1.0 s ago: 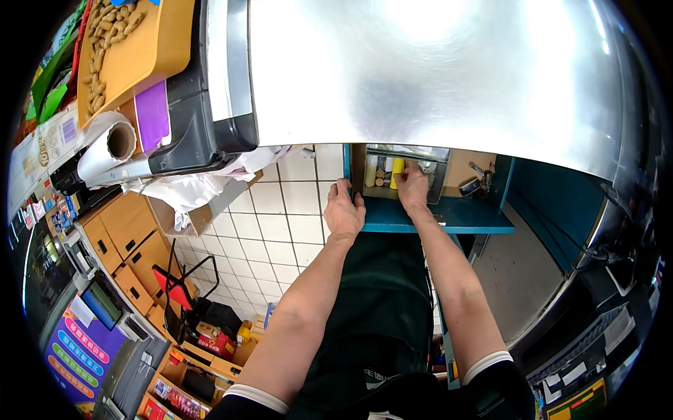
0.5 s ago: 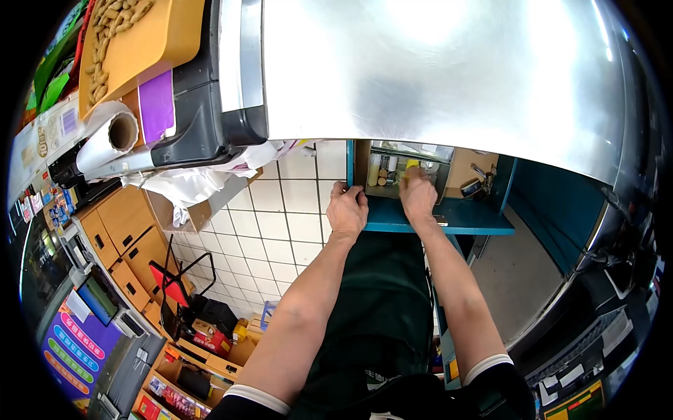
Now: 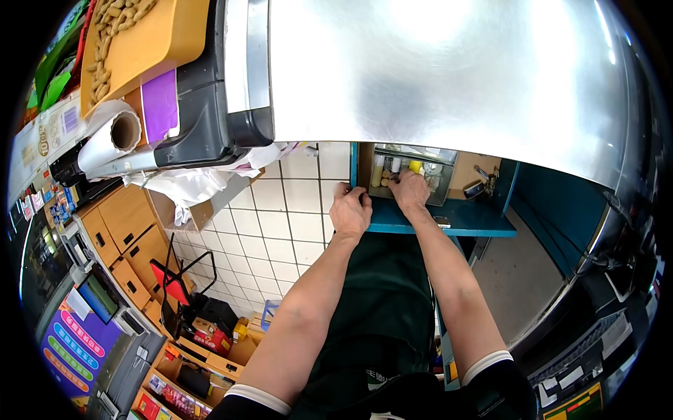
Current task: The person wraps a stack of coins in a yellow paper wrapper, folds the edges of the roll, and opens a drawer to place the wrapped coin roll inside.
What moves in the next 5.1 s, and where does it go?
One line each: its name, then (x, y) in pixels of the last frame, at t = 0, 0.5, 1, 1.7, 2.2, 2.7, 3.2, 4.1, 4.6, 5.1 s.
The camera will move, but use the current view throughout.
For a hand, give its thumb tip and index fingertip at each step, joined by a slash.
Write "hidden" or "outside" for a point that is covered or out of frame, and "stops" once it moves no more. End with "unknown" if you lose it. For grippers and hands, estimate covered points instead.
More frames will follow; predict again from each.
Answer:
right hand: (390, 182)/(400, 181) (399, 182)/(402, 177) (405, 180)/(405, 182) (405, 175)/(422, 166) (429, 183)/(429, 165) (434, 185)/(429, 181) (419, 182)/(419, 182) (413, 187)/(418, 180) (414, 184)/(417, 179) (406, 181)/(405, 181)

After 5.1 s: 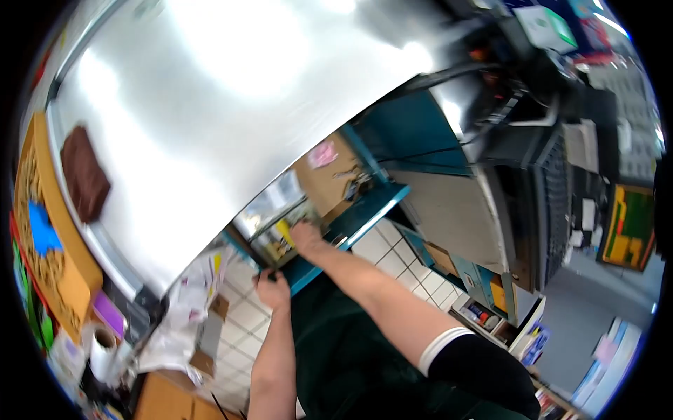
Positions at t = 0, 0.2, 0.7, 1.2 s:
left hand: (276, 274)/(270, 271) (275, 274)/(270, 271) (275, 270)/(270, 267) (267, 250)/(259, 231)
right hand: (297, 233)/(299, 233) (292, 233)/(292, 234) (332, 262)/(329, 256) (376, 316)/(376, 311)

